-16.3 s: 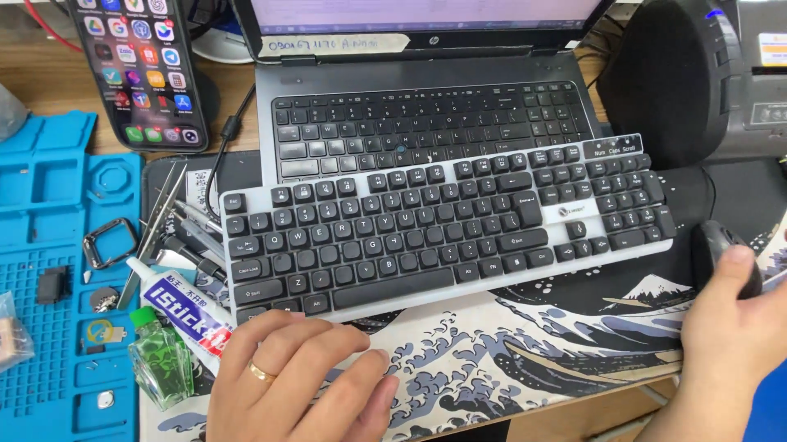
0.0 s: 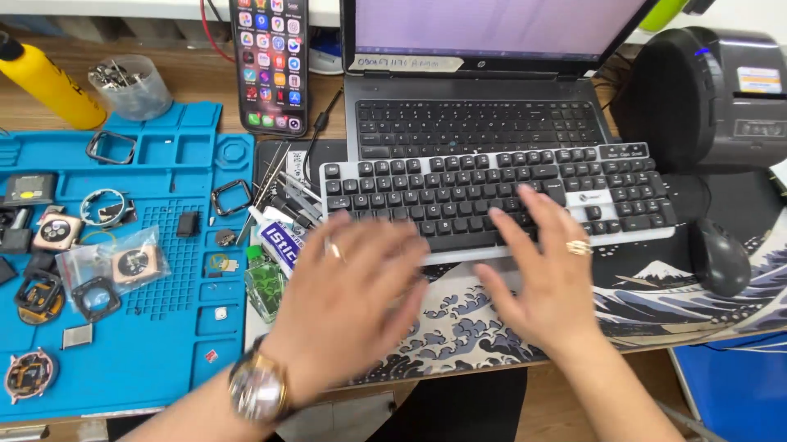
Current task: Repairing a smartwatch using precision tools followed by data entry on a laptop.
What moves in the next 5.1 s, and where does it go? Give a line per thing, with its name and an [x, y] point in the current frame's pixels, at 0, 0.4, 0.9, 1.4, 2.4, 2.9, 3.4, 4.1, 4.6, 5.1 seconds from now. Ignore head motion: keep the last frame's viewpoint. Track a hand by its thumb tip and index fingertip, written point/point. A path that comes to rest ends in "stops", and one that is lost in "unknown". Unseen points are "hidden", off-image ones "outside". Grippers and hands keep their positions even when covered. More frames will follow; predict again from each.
right hand: [479, 265]/[496, 212] [471, 251]/[487, 212] [470, 260]/[482, 215] [711, 232]/[738, 212] [695, 245]/[719, 222] [694, 245]/[719, 222] [696, 245]/[730, 233] [697, 245]/[730, 228] [696, 246]/[728, 228] [694, 246]/[716, 225]

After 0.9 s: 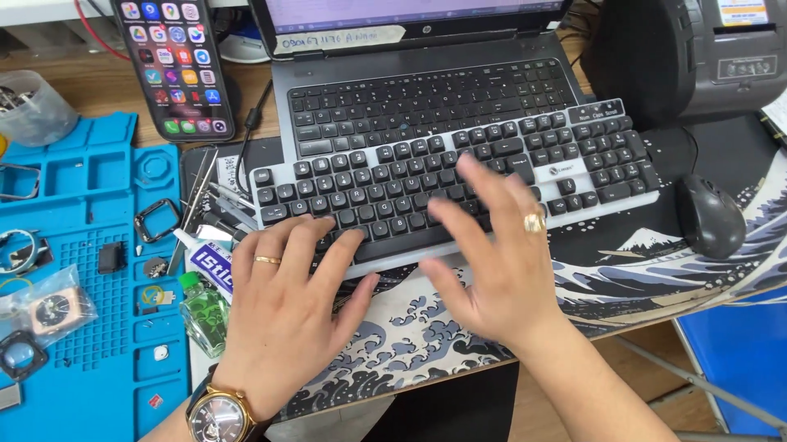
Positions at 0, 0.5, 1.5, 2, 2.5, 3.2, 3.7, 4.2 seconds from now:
black computer mouse: [711, 216] [711, 216] [699, 212] [698, 209] [704, 207] [702, 207] stops
right hand: [421, 262]/[432, 206] [696, 192]/[725, 166] [681, 204]/[706, 176] [680, 204]/[706, 176] [682, 204]/[718, 188] [683, 205]/[718, 182] [682, 206]/[716, 182] [680, 206]/[702, 181]

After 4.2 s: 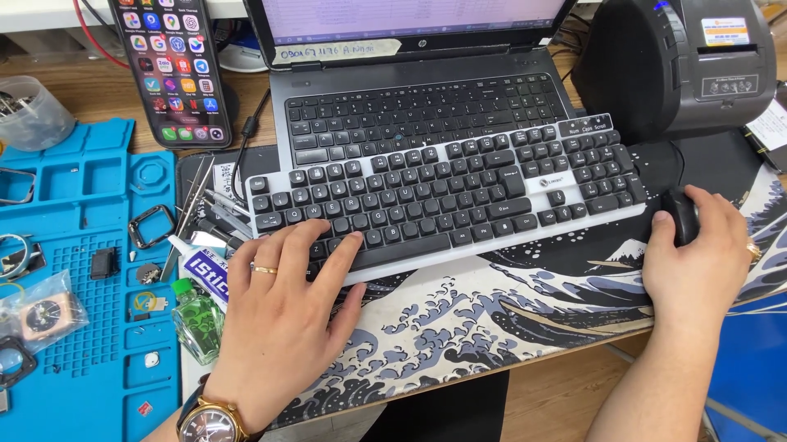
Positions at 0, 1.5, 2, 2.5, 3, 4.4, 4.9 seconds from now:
left hand: [359, 284]/[353, 242] [368, 282]/[360, 235] [370, 278]/[354, 227] [371, 277]/[348, 216] [382, 276]/[348, 221] [375, 271]/[353, 239] [374, 270]/[359, 246]
right hand: [667, 215]/[688, 191] [663, 200]/[677, 180] [669, 209]/[689, 185] [670, 207]/[708, 179] [429, 260]/[439, 203] [512, 210]/[520, 159] [673, 210]/[711, 187]

